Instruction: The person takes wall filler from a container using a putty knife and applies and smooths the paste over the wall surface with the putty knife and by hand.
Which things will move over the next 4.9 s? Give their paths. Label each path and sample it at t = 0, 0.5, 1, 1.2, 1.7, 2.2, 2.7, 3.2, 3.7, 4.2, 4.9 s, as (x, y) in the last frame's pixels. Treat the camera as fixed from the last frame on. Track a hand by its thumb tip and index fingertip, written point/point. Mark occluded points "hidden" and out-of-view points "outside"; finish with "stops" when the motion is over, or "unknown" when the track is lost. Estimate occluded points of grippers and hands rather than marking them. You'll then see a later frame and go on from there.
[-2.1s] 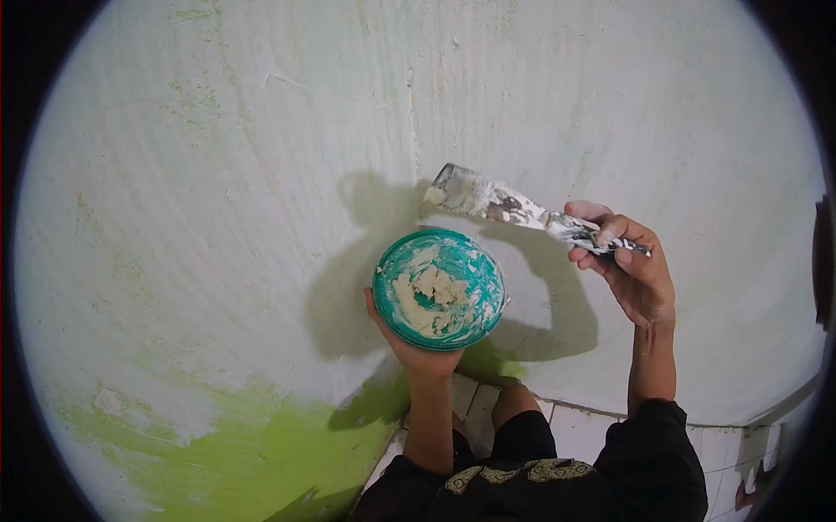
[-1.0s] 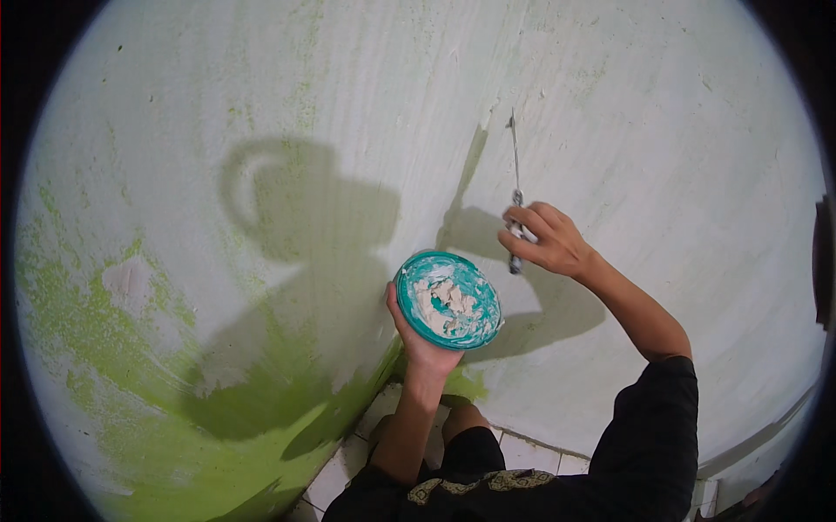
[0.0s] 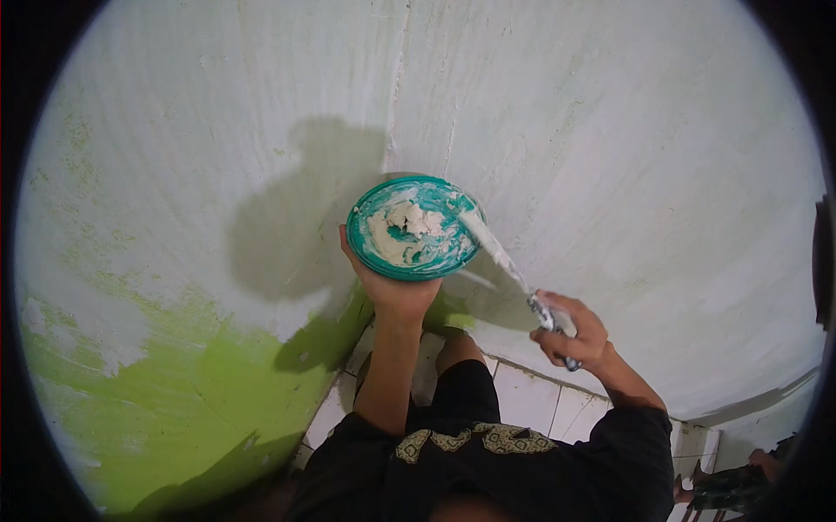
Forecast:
round teal lid with wall filler: (415, 227) (410, 230) (408, 223) (403, 216) (392, 227) (396, 223) stops
putty knife: (522, 286) (510, 329) (505, 331) (498, 352) (542, 254) (533, 220) (527, 194) (531, 194) (535, 200) (518, 216) (514, 242)
left hand: (342, 228)/(393, 194) (338, 228)/(393, 192) (332, 215)/(387, 182) (330, 207)/(380, 178) (318, 220)/(368, 193) (324, 219)/(373, 193) (326, 217)/(375, 191) stops
right hand: (536, 339)/(533, 328) (532, 376)/(534, 375) (528, 384)/(529, 381) (527, 393)/(526, 391) (582, 261)/(583, 257) (566, 220)/(564, 212) (559, 184)/(558, 174) (545, 180)/(549, 180) (572, 177)/(568, 184) (539, 250)/(552, 231) (551, 279)/(538, 257)

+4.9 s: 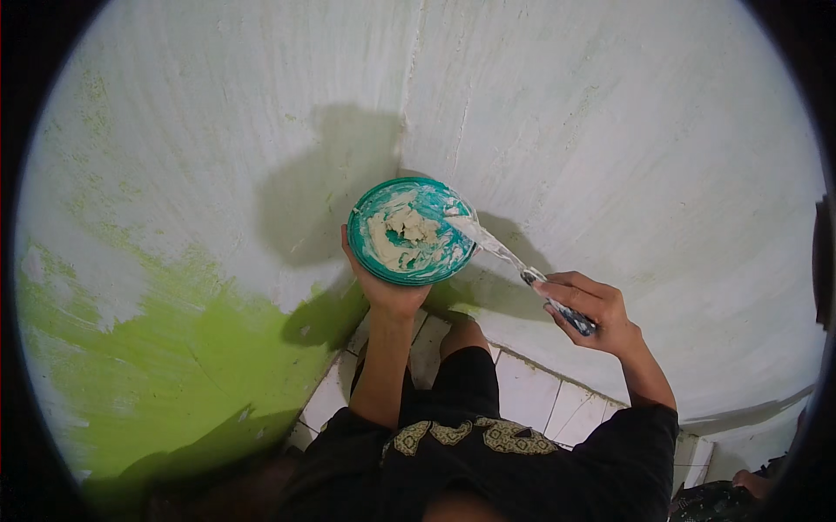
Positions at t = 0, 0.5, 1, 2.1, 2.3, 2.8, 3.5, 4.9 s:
putty knife: (520, 268) (540, 220) (535, 228) (533, 167) (531, 131) (512, 85) (492, 21) (484, 61)
right hand: (554, 306)/(541, 286) (585, 191)/(565, 204) (578, 208)/(557, 215) (583, 169)/(559, 173) (590, 136)/(562, 139) (558, 77)/(544, 77) outside outside/(544, 10)

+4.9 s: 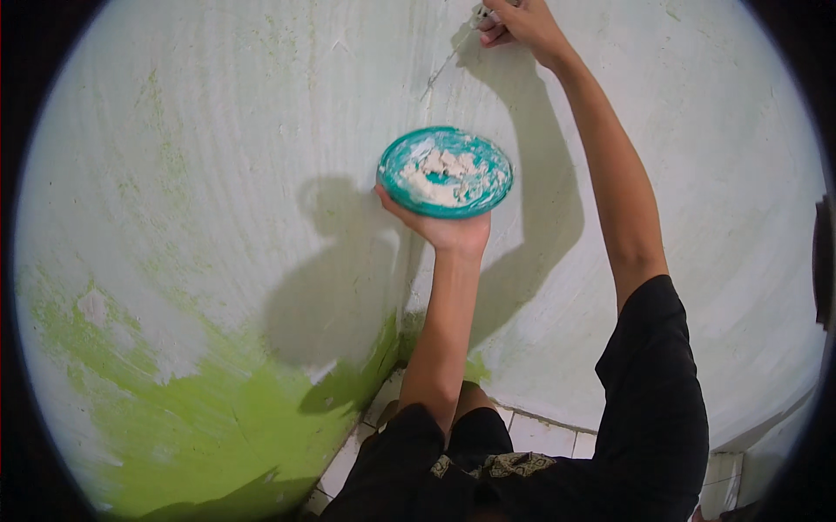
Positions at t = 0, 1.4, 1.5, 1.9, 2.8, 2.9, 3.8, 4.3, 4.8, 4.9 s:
round teal lid with wall filler: (445, 172) (440, 172) (439, 172) (439, 174) (437, 175) (433, 176) (432, 184) (432, 192) (429, 197) (429, 198)
putty knife: (461, 46) (442, 52) (438, 50) (434, 53) (486, 102) (485, 116) (524, 146) (504, 134) (512, 129) (519, 132)
left hand: (374, 187)/(419, 139) (368, 190)/(414, 136) (366, 191)/(412, 137) (366, 191)/(412, 138) (367, 188)/(411, 138) (367, 189)/(412, 139) (367, 195)/(411, 155) (368, 199)/(413, 161) (366, 201)/(407, 174) (365, 204)/(402, 179)
right hand: outside/(487, 10) (454, 3)/(464, 13) (447, 2)/(459, 14) (441, 5)/(453, 12) (512, 91)/(494, 76) (510, 119)/(489, 106) (553, 147)/(543, 137) (527, 124)/(515, 122) (541, 94)/(530, 104) (549, 107)/(539, 113)

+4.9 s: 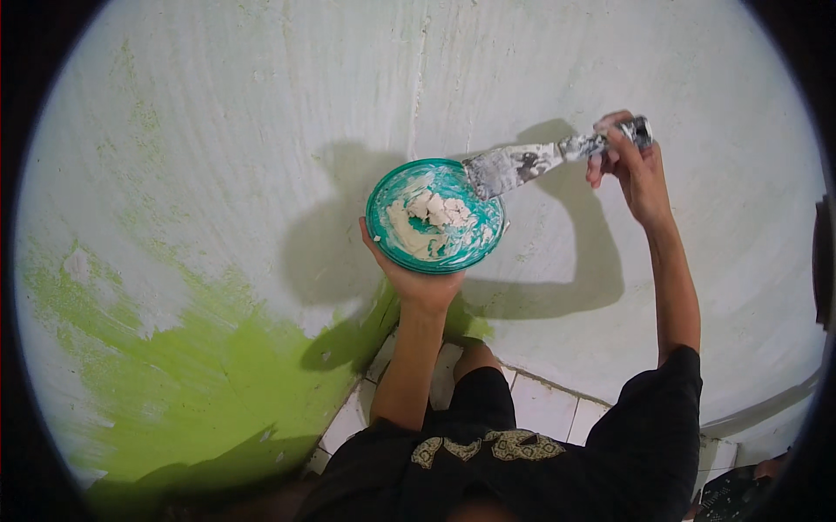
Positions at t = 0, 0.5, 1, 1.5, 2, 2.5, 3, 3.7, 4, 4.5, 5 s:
round teal lid with wall filler: (435, 215) (427, 222) (434, 226) (435, 237) (442, 228) (451, 237) (460, 230) (470, 240) (466, 234) (458, 234) (465, 237)
putty knife: (559, 153) (549, 219) (535, 235) (542, 234) (540, 220) (528, 222) (521, 208) (522, 224) (523, 220) (512, 216) (513, 221)
left hand: (359, 224)/(409, 185) (357, 237)/(399, 198) (363, 235)/(409, 199) (363, 245)/(411, 204) (364, 236)/(428, 192) (371, 239)/(428, 201) (376, 223)/(445, 188) (390, 233)/(460, 193) (386, 228)/(454, 186) (379, 225)/(450, 191) (385, 229)/(452, 199)
right hand: (605, 129)/(591, 129) (582, 220)/(590, 222) (567, 247)/(558, 242) (580, 257)/(569, 244) (573, 248)/(564, 231) (563, 247)/(557, 226) (552, 223)/(540, 207) (481, 181)/(467, 166) (462, 192)/(452, 178) (488, 75)/(488, 69) outside

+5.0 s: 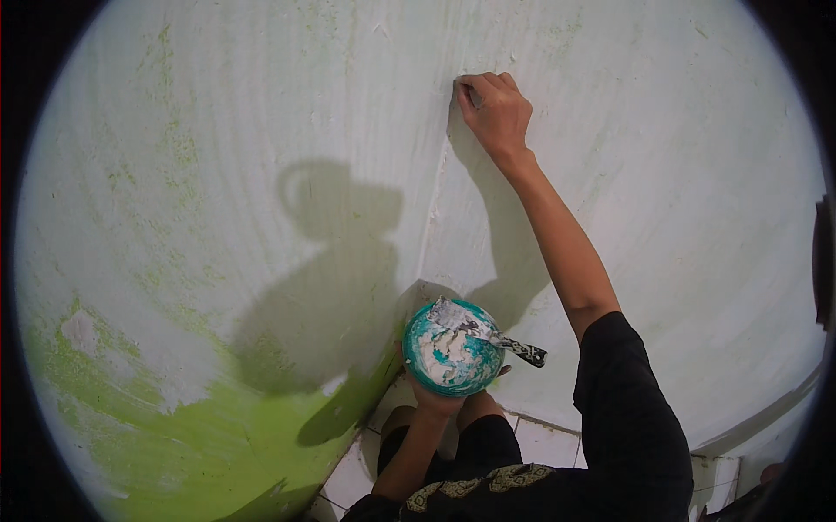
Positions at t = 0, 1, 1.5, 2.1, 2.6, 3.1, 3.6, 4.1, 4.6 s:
putty knife: (487, 334) (489, 335) (489, 336) (490, 338) (475, 325) (478, 331) (468, 325) (477, 334) hidden
right hand: (464, 87)/(464, 82) (470, 92)/(464, 81) (462, 97)/(460, 86) (483, 137)/(483, 124) (489, 355)/(486, 348) (483, 350)/(482, 340) (484, 333)/(479, 323) (468, 158)/(475, 117) (457, 136)/(470, 88)

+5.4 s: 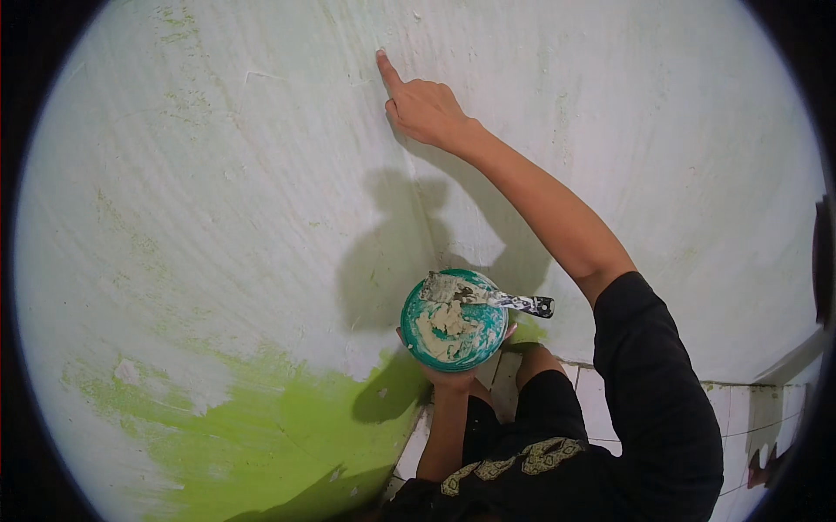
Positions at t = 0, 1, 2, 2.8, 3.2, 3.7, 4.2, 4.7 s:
putty knife: hidden (491, 291) (490, 298) (473, 296) (464, 295) (459, 300) (490, 298) (489, 301)
right hand: (395, 103)/(388, 56) (415, 134)/(394, 93) (493, 227)/(489, 217) (476, 303)/(463, 298) (484, 312)/(478, 307) (480, 317)/(481, 313) (401, 107)/(404, 108) (398, 68)/(401, 67)

